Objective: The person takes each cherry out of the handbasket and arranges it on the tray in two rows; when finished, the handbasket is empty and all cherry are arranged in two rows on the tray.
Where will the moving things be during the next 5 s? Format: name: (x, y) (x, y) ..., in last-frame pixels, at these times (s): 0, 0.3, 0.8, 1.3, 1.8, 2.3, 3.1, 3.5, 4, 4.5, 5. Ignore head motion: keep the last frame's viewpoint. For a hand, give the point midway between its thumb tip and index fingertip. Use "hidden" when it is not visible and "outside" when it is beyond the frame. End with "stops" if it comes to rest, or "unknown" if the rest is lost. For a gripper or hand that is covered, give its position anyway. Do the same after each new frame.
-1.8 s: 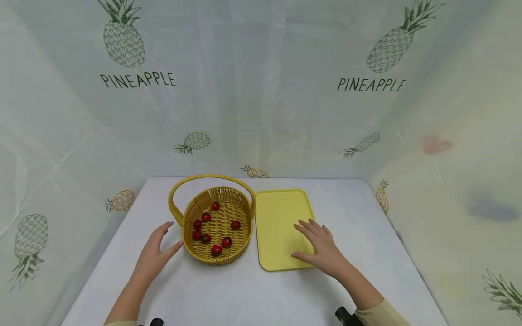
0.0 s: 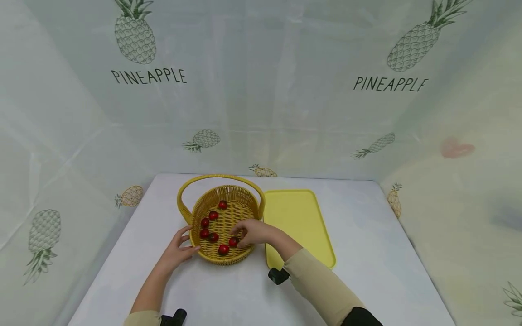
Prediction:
red cherry: (233, 242) (233, 242) (233, 242) (233, 242) (235, 239) (242, 237) (270, 232) (279, 229) (281, 225) (279, 220) (278, 213)
right hand: (234, 245) (233, 245) (233, 247) (233, 249) (234, 244) (240, 244) (267, 242) (276, 238) (279, 230) (279, 224) (277, 217)

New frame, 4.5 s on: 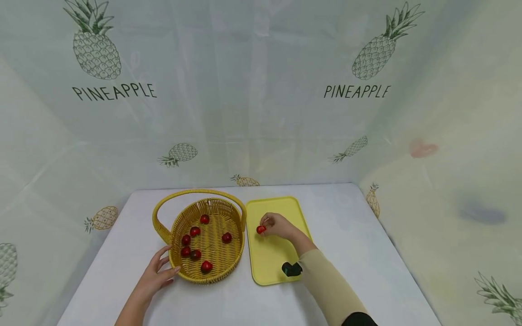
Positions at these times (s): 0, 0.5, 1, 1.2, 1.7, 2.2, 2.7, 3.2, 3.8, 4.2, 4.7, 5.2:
red cherry: (261, 229) (259, 222) (257, 218) (256, 217) (255, 212) stops
right hand: (261, 233) (259, 226) (257, 220) (256, 220) (255, 216) (254, 215) (255, 214) (258, 215) (251, 230) (244, 244) (227, 255) (210, 264)

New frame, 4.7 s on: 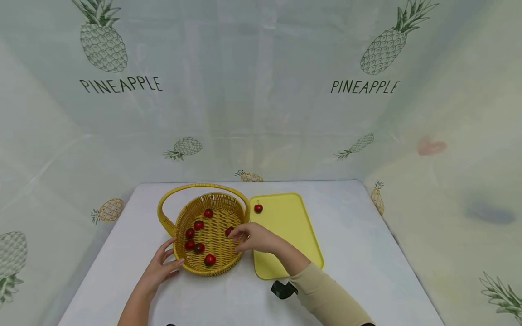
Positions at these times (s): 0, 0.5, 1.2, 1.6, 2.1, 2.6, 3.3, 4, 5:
red cherry: (210, 259) (210, 259) (210, 259) (208, 260) (208, 258) (212, 254) (228, 245) (247, 238) (269, 225)
right hand: (231, 249) (215, 257) (207, 265) (206, 266) (206, 267) (209, 262) (224, 255) (242, 246) (268, 230)

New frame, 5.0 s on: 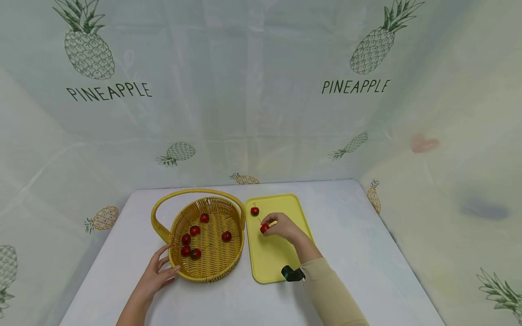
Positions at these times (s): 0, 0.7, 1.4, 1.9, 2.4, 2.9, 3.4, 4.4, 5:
red cherry: (265, 228) (265, 216) (265, 209) stops
right hand: (263, 233) (266, 218) (266, 211) (266, 211) (266, 210) (266, 211) (269, 211) (255, 230) (234, 245)

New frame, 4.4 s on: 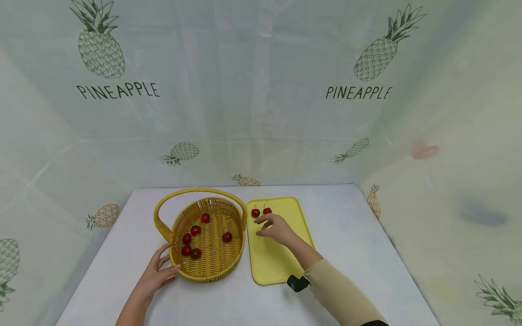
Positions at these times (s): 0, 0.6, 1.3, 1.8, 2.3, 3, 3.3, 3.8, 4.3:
red cherry: (227, 237) (227, 237) (227, 237) (225, 236) (216, 241) (213, 245) (213, 246) stops
right hand: (256, 231) (236, 246) (218, 246) (213, 245) (212, 245) (209, 249) (210, 249) (210, 250) (211, 255)

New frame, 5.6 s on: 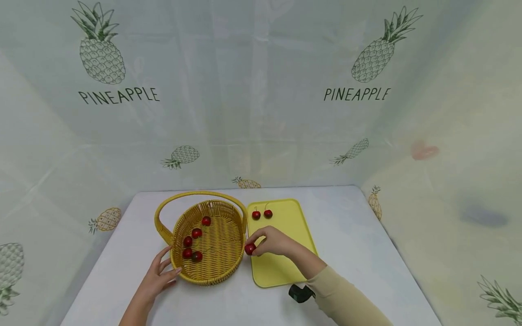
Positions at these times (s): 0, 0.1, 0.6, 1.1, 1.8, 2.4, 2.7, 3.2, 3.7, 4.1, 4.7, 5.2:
red cherry: (250, 248) (253, 246) (267, 234) (274, 225) (280, 216) (281, 213) (280, 212) (280, 212) (280, 212) (280, 212) hidden hidden
right hand: (249, 254) (253, 252) (267, 238) (274, 228) (280, 220) (281, 216) (280, 215) (280, 214) (282, 215) (282, 213) (269, 213) (267, 215)

